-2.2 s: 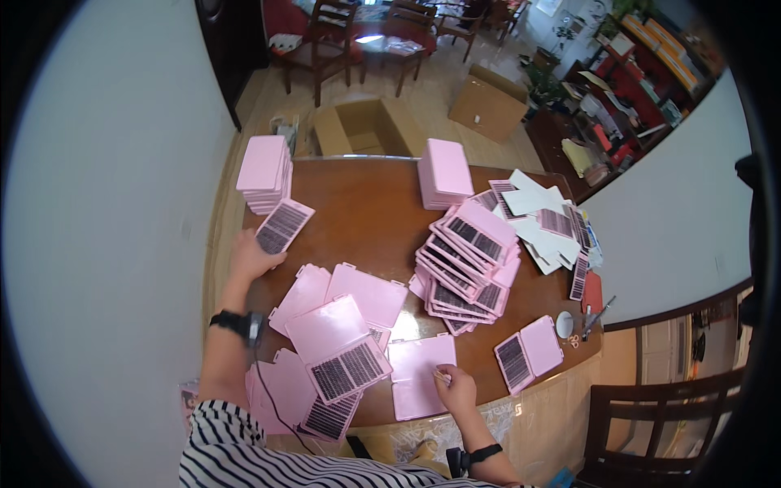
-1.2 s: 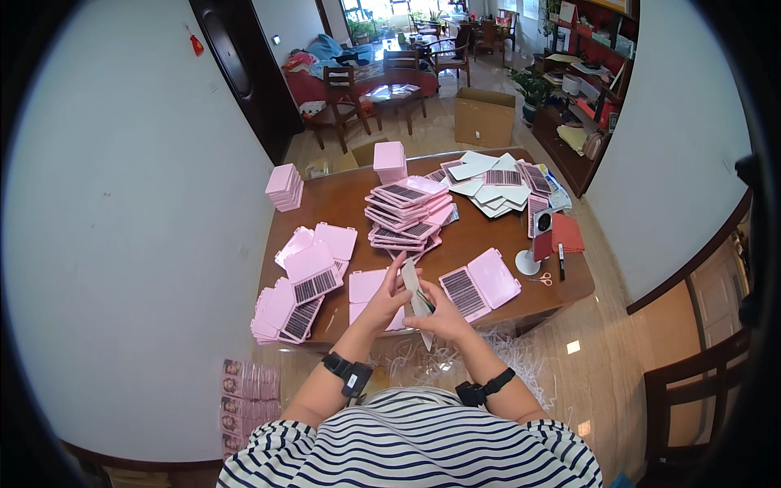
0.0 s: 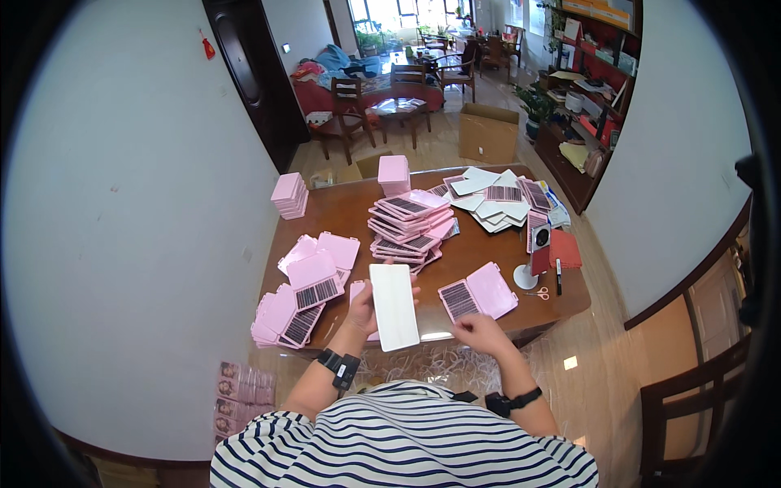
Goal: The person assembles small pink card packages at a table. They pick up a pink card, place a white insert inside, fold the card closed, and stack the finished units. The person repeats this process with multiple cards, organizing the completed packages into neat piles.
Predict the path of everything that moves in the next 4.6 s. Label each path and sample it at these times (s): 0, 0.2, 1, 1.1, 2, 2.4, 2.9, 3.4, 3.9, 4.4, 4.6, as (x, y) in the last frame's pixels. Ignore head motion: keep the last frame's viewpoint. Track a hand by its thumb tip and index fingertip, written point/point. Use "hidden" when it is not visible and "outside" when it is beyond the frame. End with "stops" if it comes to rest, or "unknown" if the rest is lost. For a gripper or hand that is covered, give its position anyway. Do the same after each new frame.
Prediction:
pink eyelash card with white back: (394, 306) (413, 322) (397, 332) (394, 333) (379, 325) (392, 331) (381, 326) stops
dark tweezers: (461, 325) (415, 290) (436, 304) (439, 304) (463, 351) (432, 333) (427, 327) (421, 330) (421, 331) (409, 338) (408, 343)
left hand: (368, 279)/(394, 261) (394, 291)/(418, 279) (368, 298)/(401, 278) (366, 299)/(399, 280) (389, 346)/(369, 294) (389, 349)/(371, 310) (357, 335)/(354, 332) stops
right hand: (454, 333)/(457, 333) (420, 298)/(421, 299) (435, 305)/(438, 302) (435, 305)/(438, 302) (452, 362)/(459, 362) (422, 335)/(423, 332) (415, 329)/(417, 332) (412, 331)/(416, 334) (411, 333)/(414, 335) (410, 342)/(411, 338) (414, 344)/(411, 339)

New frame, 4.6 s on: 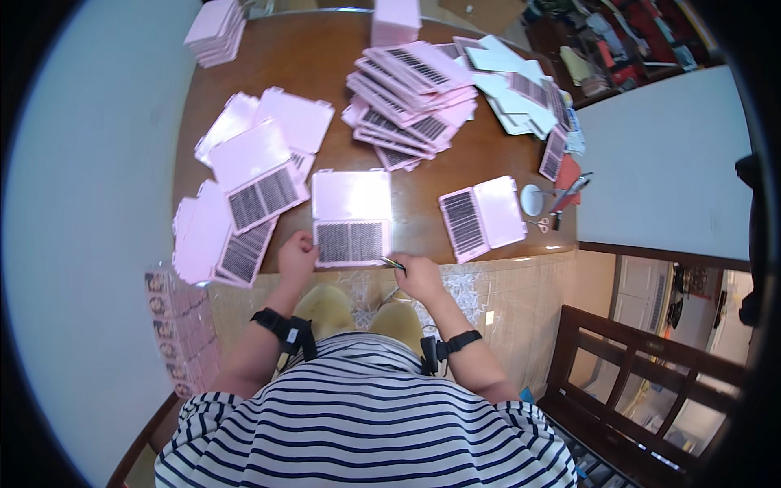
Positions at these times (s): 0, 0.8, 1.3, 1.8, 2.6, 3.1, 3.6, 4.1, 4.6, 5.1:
red and silver phone on white stand: (566, 194) (565, 191) (580, 192) (574, 184) outside (296, 31) (300, 40) stops
dark tweezers: (393, 264) (569, 213) (568, 213) (568, 219) (557, 228) (546, 249) (540, 238) (542, 219) (544, 202) (544, 202)
black and white marker pen: (558, 218) (558, 218) (558, 218) (558, 218) (558, 218) (558, 218) (558, 218) (557, 204) (552, 178) (558, 179)
left hand: (317, 249)/(310, 239) (544, 211)/(530, 180) (562, 192)/(559, 191) (555, 176)/(555, 176) outside (275, 35)/(298, 37) (279, 45)/(293, 51) (265, 107)/(259, 106) (409, 212)/(396, 203) (516, 195)/(500, 185)
right hand: (401, 266)/(396, 257) (552, 208)/(555, 197) (567, 198)/(546, 195) (572, 205)/(548, 200) (564, 215)/(540, 208) (557, 241)/(536, 237) (539, 239)/(530, 238) (552, 223)/(555, 231) (547, 187)/(550, 190) (537, 152)/(536, 152)

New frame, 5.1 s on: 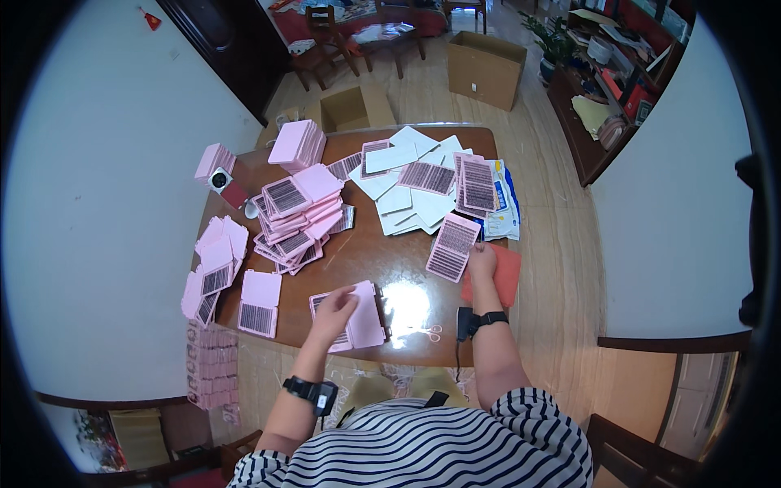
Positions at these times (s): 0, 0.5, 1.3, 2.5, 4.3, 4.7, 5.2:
pink eyelash card with white back: (453, 246) (414, 277) (274, 329) (334, 389) (353, 297) stops
dark tweezers: (379, 307) (379, 307) (366, 373) (410, 339) (422, 311) (422, 316) (415, 318)
left hand: (356, 299)/(352, 289) (438, 281)/(382, 241) (270, 295)/(298, 272) (323, 344)/(364, 321) (337, 298)/(335, 295) stops
right hand: (470, 245)/(474, 245) (431, 289)/(431, 288) (359, 384)/(365, 379) (399, 344)/(405, 341) (403, 310)/(403, 311) (402, 313)/(401, 314) (397, 314)/(398, 316)

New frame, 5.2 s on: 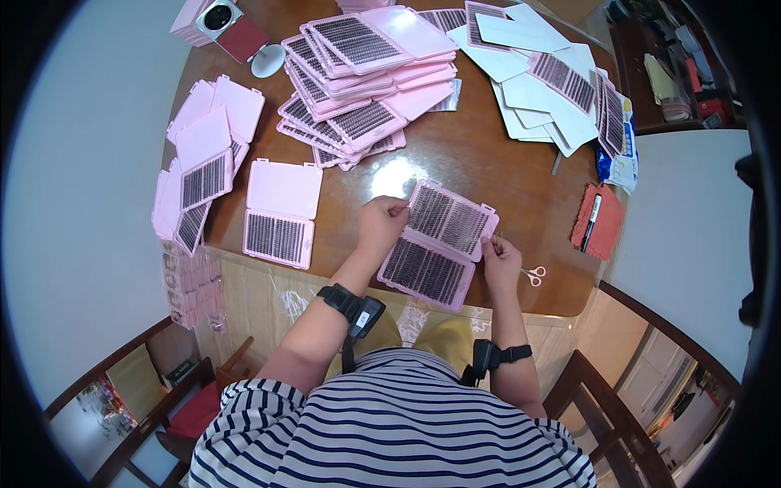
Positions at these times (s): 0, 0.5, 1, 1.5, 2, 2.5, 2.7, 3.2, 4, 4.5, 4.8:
pink hinged plastic case: (437, 246) (437, 246) (437, 246) (437, 246) (438, 249) (484, 293) (506, 293) (475, 294) (472, 252) (552, 223) (558, 221)
dark tweezers: (498, 244) (491, 239) (489, 240) (481, 234) (493, 209) (517, 286) (548, 269) (519, 253) (519, 229) (587, 199) (581, 214)
left hand: (406, 210)/(404, 203) (404, 210)/(403, 202) (455, 244)/(470, 205) (455, 245)/(467, 203) (366, 252)/(388, 258) (419, 256)/(431, 237) (439, 256)/(444, 230) (438, 284)/(437, 252) (451, 272)/(448, 233) (424, 247)/(423, 220) (383, 235)/(383, 222)
right hand: (484, 239)/(481, 239) (481, 238)/(482, 240) (480, 238)/(480, 239) (482, 237)/(488, 228) (491, 213)/(494, 208) (528, 285)/(516, 264) (531, 279)/(526, 247) (502, 261)/(496, 248) (505, 238)/(501, 223) (581, 201)/(586, 199) (602, 144)/(600, 150)

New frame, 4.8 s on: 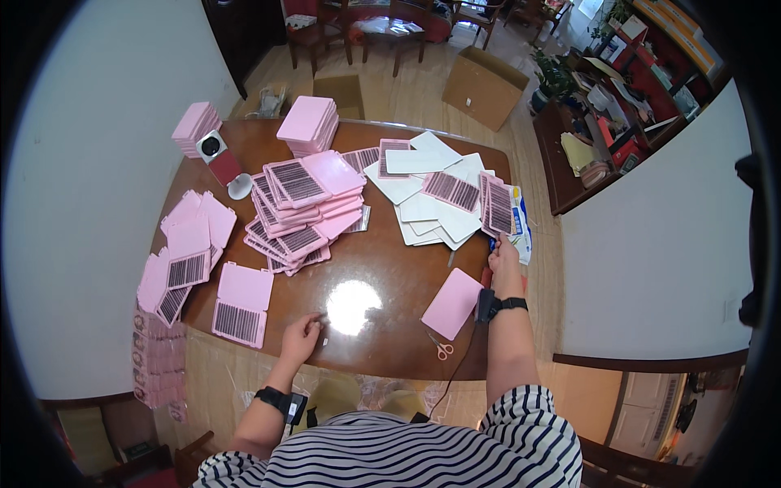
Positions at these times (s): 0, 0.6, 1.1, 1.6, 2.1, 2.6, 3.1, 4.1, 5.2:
pink eyelash card with white back: (238, 322) (238, 322) (238, 322) (238, 322) (238, 322) (238, 322) (238, 322) (238, 322) (274, 354)
pink hinged plastic case: (242, 305) (242, 305) (242, 305) (242, 305) (242, 305) (242, 305) (242, 305) (242, 305) (282, 333)
pink eyelash card with white back: (499, 207) (498, 204) (419, 312) (394, 333) (392, 339) (454, 369) (469, 373) (405, 351) (384, 351)
dark tweezers: (484, 293) (462, 323) (437, 355) (452, 359) (438, 350) (467, 324) hidden hidden (445, 355)
left hand: (318, 325)/(319, 316) (334, 321)/(335, 313) (406, 275)/(410, 277) (376, 322)/(374, 263) (366, 331)/(379, 265) (439, 352)/(458, 300) (441, 356)/(468, 299) (410, 367)/(386, 307) (255, 315)/(256, 315)
right hand: (499, 232)/(498, 237) (498, 227)/(500, 235) (435, 352)/(438, 345) (461, 353)/(459, 351) (434, 360)/(430, 355) (473, 335)/(471, 333) (500, 392)/(503, 388) (494, 394)/(501, 382) (432, 356)/(436, 360)

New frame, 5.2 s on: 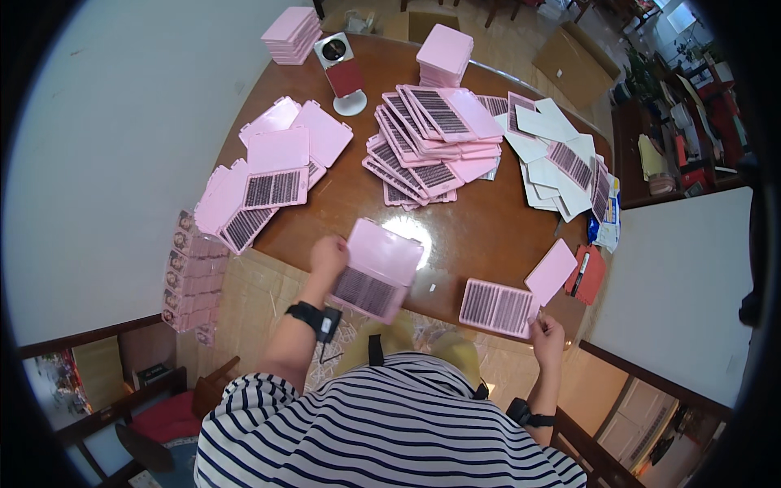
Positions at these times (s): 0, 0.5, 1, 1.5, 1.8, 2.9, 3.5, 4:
pink eyelash card with white back: (365, 293) (433, 309) (433, 309) (433, 309) (433, 309) (433, 309) (483, 331) hidden
pink hinged plastic case: (376, 271) (439, 289) (439, 289) (439, 289) (439, 289) (441, 287) (469, 297) (511, 296)
pink eyelash card with white back: (498, 307) (452, 270) (446, 270) (445, 270) (451, 271) (449, 266) (458, 273) hidden
dark tweezers: (542, 321) (494, 289) (486, 286) (484, 284) (481, 285) (479, 295) (528, 281) (567, 286)
left hand: (343, 247)/(343, 246) (410, 268)/(405, 267) (414, 267)/(406, 267) (412, 269)/(406, 264) (428, 281)/(442, 256) (424, 265)/(429, 240) (460, 269)/(479, 281) (517, 296)/(523, 286)
right hand: (531, 319)/(532, 323) (484, 285)/(481, 289) (476, 283)/(473, 286) (475, 282)/(475, 283) (474, 282)/(476, 282) (469, 305)/(473, 304) (514, 293)/(510, 285) (548, 287)/(541, 287)

